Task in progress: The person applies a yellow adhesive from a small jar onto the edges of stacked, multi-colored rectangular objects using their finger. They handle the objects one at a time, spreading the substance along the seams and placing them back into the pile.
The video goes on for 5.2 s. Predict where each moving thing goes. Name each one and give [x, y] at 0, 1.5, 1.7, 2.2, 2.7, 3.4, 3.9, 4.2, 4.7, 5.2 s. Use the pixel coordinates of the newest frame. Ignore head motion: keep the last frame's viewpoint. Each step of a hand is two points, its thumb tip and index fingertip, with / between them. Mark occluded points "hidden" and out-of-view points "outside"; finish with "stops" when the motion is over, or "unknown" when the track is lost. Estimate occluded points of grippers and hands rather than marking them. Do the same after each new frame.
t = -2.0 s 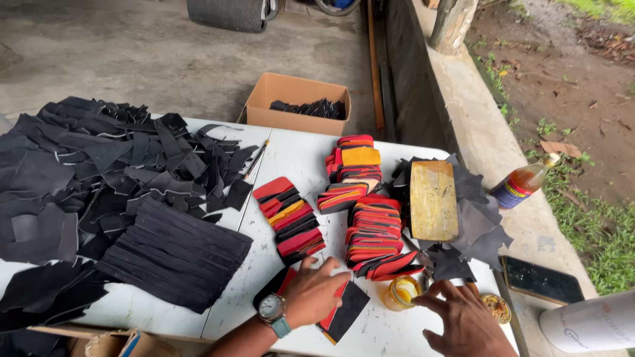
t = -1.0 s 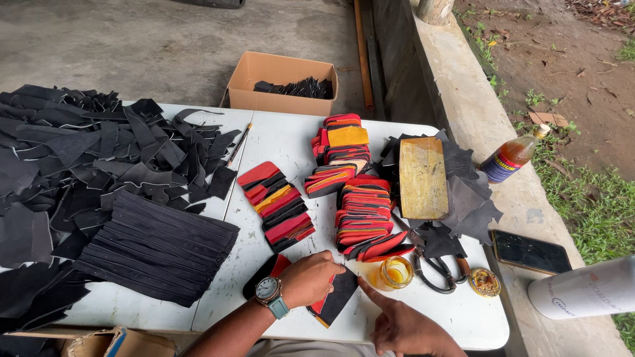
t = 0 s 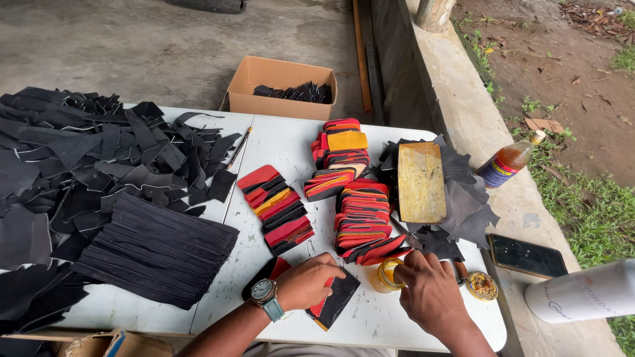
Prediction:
red and black leather piece: [330, 295] [329, 294] [329, 296] [329, 298] [330, 298] [274, 266] [256, 282] [258, 277] stops
left hand: [330, 294]/[342, 277] [328, 296]/[340, 279] [329, 295]/[339, 278] [329, 297]/[340, 280] [330, 296]/[343, 273] [279, 250]/[285, 239] [265, 262]/[264, 248] [319, 291]/[326, 276] [327, 300]/[339, 285] [328, 299]/[338, 277]
right hand: [408, 292]/[398, 277] [369, 341]/[342, 309] [381, 320]/[360, 284] [371, 324]/[354, 293] [353, 345]/[335, 324] [404, 307]/[386, 279] [414, 309]/[394, 277] [422, 323]/[402, 292] [379, 347]/[359, 292] [369, 347]/[352, 306]

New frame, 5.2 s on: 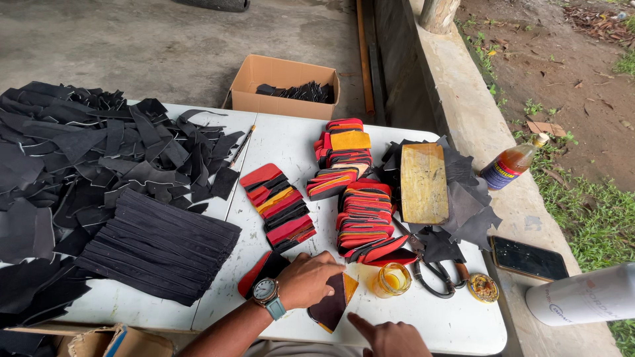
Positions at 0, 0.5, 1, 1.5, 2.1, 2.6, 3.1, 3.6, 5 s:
dark brown and yellow leather piece: [332, 298] [332, 296] [331, 294] [332, 296] [332, 296] [329, 297] [330, 297] [330, 295] [306, 269]
left hand: [330, 295]/[340, 273] [331, 291]/[341, 268] [331, 289]/[340, 274] [331, 291]/[341, 275] [332, 290]/[341, 275] [330, 290]/[339, 275] [330, 291]/[339, 277] [331, 289]/[339, 275] [307, 250]/[312, 240]
right hand: [370, 343]/[354, 302] [402, 301]/[397, 280] [378, 339]/[359, 281] [374, 345]/[346, 313] [354, 348]/[337, 329] [381, 307]/[360, 278] [403, 286]/[398, 274] [375, 337]/[357, 281] [395, 315]/[386, 286]

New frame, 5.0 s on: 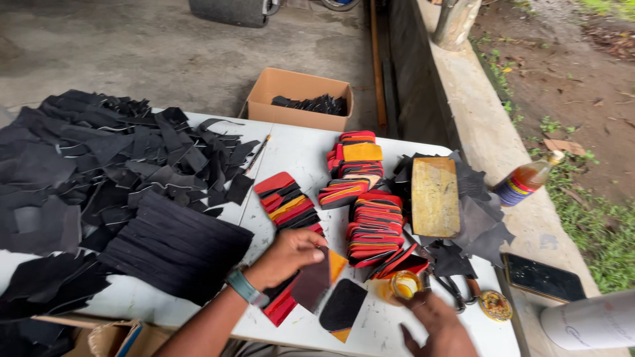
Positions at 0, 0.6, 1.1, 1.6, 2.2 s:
dark brown and yellow leather piece: [317, 279] [268, 280] stops
left hand: [319, 260]/[324, 251] [282, 257]/[281, 243] [341, 308]/[344, 284] [341, 302]/[351, 287] [341, 303]/[351, 288]
right hand: [405, 330]/[397, 300] [407, 321]/[401, 290] [428, 328]/[413, 285] outside/[378, 301] outside/[364, 303]

